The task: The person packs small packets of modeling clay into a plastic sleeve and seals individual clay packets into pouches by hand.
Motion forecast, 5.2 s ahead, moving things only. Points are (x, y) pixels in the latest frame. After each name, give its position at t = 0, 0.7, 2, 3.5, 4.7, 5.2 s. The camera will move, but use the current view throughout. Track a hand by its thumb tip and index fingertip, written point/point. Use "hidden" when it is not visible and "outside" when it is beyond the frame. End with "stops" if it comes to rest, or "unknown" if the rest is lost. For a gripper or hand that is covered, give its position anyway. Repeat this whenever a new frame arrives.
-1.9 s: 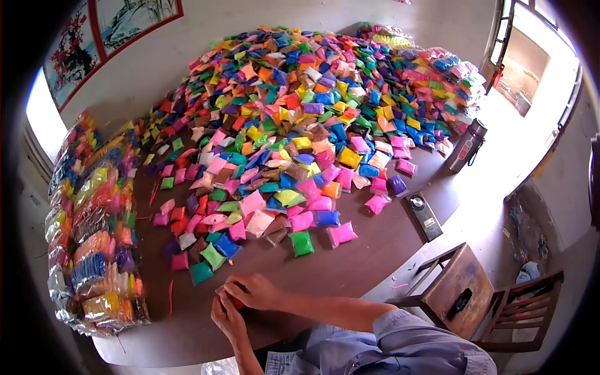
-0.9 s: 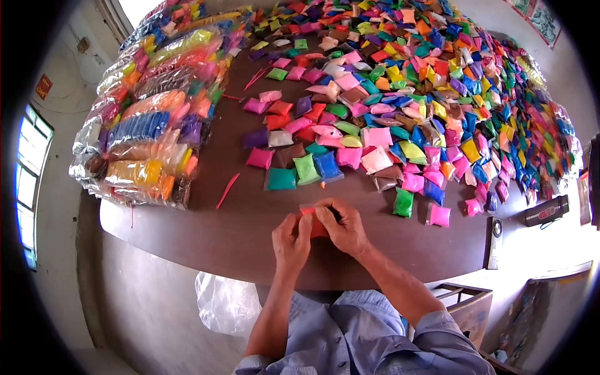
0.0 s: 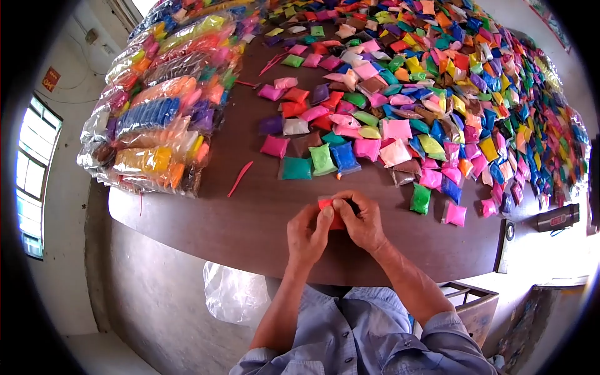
red clay packet: (332, 213) (329, 213) (335, 236) (334, 234) (333, 236) (330, 237)
pink plastic sculpting tool: (240, 178) (240, 178) (240, 178) (240, 178) (325, 226) (317, 217)
left hand: (327, 208)/(327, 209) (330, 215)/(324, 214) (328, 235)/(324, 237) (264, 191)/(255, 188) (323, 226)/(320, 226) (311, 219)/(309, 219)
right hand: (337, 202)/(333, 200) (336, 203)/(332, 201) (342, 229)/(340, 226) (332, 261)/(330, 249) (339, 263)/(335, 257) (340, 265)/(334, 255)

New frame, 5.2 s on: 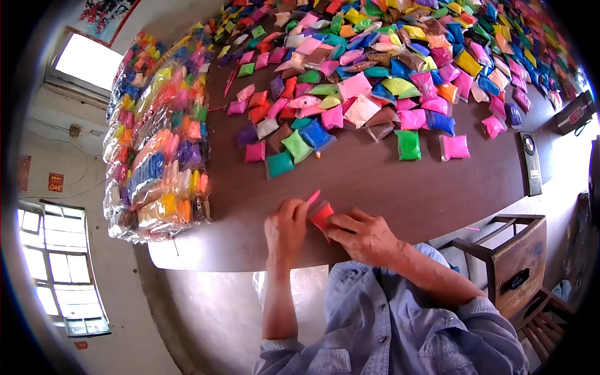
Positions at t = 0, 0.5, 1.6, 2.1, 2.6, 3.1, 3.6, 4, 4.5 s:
red clay packet: (323, 217) (345, 210) (352, 208) (354, 211) (333, 207) (290, 204) (285, 205) stops
pink plastic sculpting tool: (308, 202) (307, 215) (341, 192) (279, 209) (236, 227) stops
left hand: (304, 205)/(302, 205) (300, 222)/(298, 224) (338, 194)/(335, 195) (275, 213)/(274, 215) (234, 232)/(234, 233) stops
right hand: (343, 240)/(332, 232) (350, 223)/(350, 208) (362, 228)/(360, 219) (362, 228)/(358, 218) (338, 222)/(328, 212) (288, 217)/(281, 211) (288, 218)/(282, 205) (348, 212)/(345, 203) (445, 121)/(445, 113)

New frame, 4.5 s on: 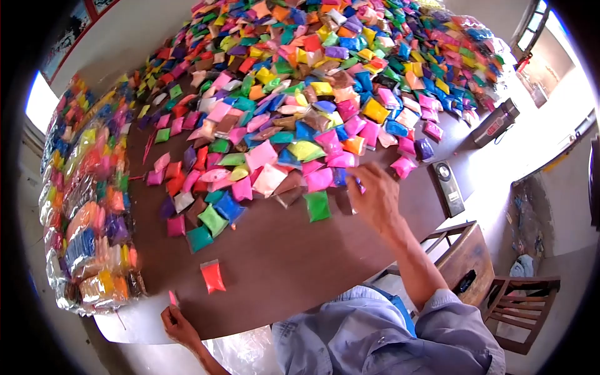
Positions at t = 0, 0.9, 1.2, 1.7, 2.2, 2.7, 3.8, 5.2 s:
red clay packet: hidden hidden hidden (417, 124) (338, 234) (304, 266) (296, 284) (292, 281)
left hand: (170, 306)/(171, 307) (171, 304)/(173, 305) (169, 305)/(171, 307) (170, 306)/(171, 307) (176, 306)/(175, 305) (179, 304)/(176, 304) (285, 282)/(285, 283) (291, 283)/(288, 290)
right hand: (350, 178)/(351, 170) (410, 132)/(416, 126) (410, 131)/(416, 129) (417, 129)/(421, 123) (339, 245)/(331, 226) (307, 265)/(298, 263) (294, 278)/(290, 277) (295, 273)/(296, 272)

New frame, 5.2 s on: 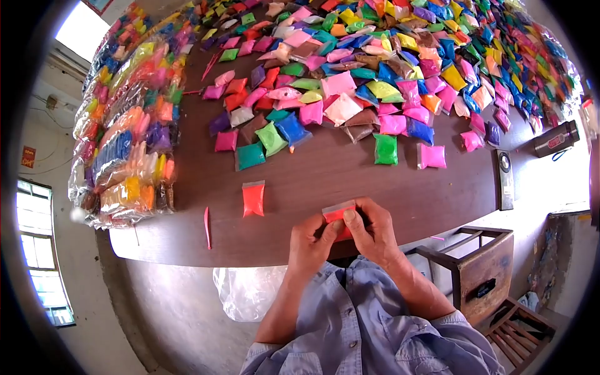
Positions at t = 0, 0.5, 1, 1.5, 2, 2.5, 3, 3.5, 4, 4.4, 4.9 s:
red clay packet: (341, 220) (344, 212) (351, 206) (344, 212) (342, 224) (343, 228) (344, 230) (339, 219) (342, 218) (335, 223) (338, 223)
left hand: (340, 222)/(333, 230) (347, 221)/(343, 222) (348, 224)/(343, 223) (341, 220)/(339, 219) (340, 218)/(336, 226) (338, 217)/(337, 220) (337, 217)/(336, 218) (332, 216)/(330, 214) (331, 216)/(327, 216) (321, 215)/(320, 214) (326, 216)/(324, 216)
right hand: (349, 210)/(350, 211) (352, 207)/(353, 214) (355, 205)/(356, 205) (348, 212)/(354, 215) (347, 214)/(349, 215) (346, 215)/(345, 212) (348, 215)/(344, 213) (344, 220)/(342, 212) (341, 223)/(340, 213) (339, 227)/(338, 214) (338, 228)/(340, 215)

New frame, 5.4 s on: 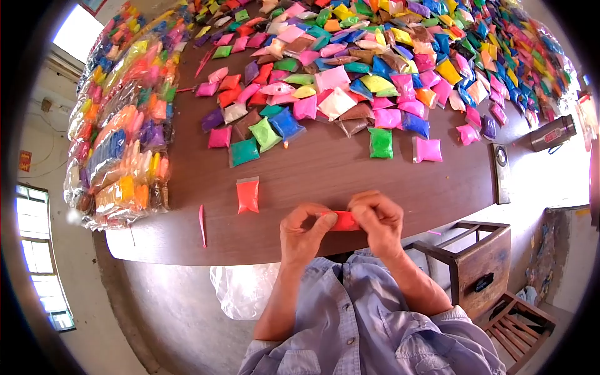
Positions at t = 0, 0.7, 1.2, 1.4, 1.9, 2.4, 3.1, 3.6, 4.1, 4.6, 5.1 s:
pink plastic sculpting tool: (202, 225) (202, 225) (202, 225) (202, 225) (202, 225) (202, 225) (202, 225) (204, 222) (342, 223) (340, 225) (341, 219)
red clay packet: (343, 220) (336, 235) (324, 235) (326, 227) (328, 233) (329, 231) (323, 232) (344, 225) (348, 225) stops
left hand: (332, 215)/(329, 214) (324, 223)/(324, 225) (305, 223)/(310, 225) (311, 221)/(312, 221) (317, 253)/(318, 245) (329, 252)/(323, 241) (218, 243)/(213, 238) (203, 230)/(203, 229) (338, 230)/(338, 229) (335, 230)/(337, 228) (330, 228)/(334, 226)
right hand: (358, 208)/(354, 207) (344, 213)/(343, 220) (427, 185)/(419, 187) (442, 196)/(429, 201) (389, 226)/(385, 212) (344, 235)/(337, 223) (338, 242)/(334, 226) (356, 239)/(355, 226) stops

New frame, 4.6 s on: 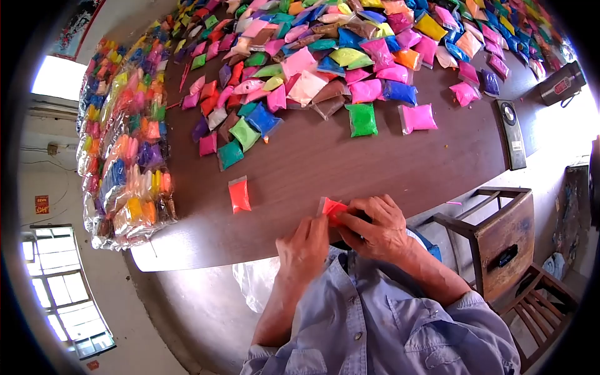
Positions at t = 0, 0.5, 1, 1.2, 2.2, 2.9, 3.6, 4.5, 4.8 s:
pink plastic sculpting tool: (327, 214) (328, 207) (328, 214) (331, 216) (324, 214) (330, 215) (315, 218) (297, 203) (281, 212)
red clay packet: (335, 212) (336, 211) (334, 211) (334, 211) (334, 211) (334, 210) (334, 210) (332, 202) (375, 179)
left hand: (323, 220)/(324, 218) (318, 218)/(321, 216) (322, 223)/(320, 227) (318, 224)/(319, 229) (321, 223)/(326, 213) (319, 225)/(324, 213) (318, 220)/(316, 219) (297, 208)/(294, 206) (282, 217)/(280, 216)
right hand: (346, 228)/(343, 218) (347, 227)/(340, 217) (348, 228)/(342, 220) (348, 226)/(342, 220) (344, 225)/(339, 212) (346, 225)/(343, 217) (345, 225)/(344, 218) (344, 217)/(342, 208) (386, 194)/(387, 186)

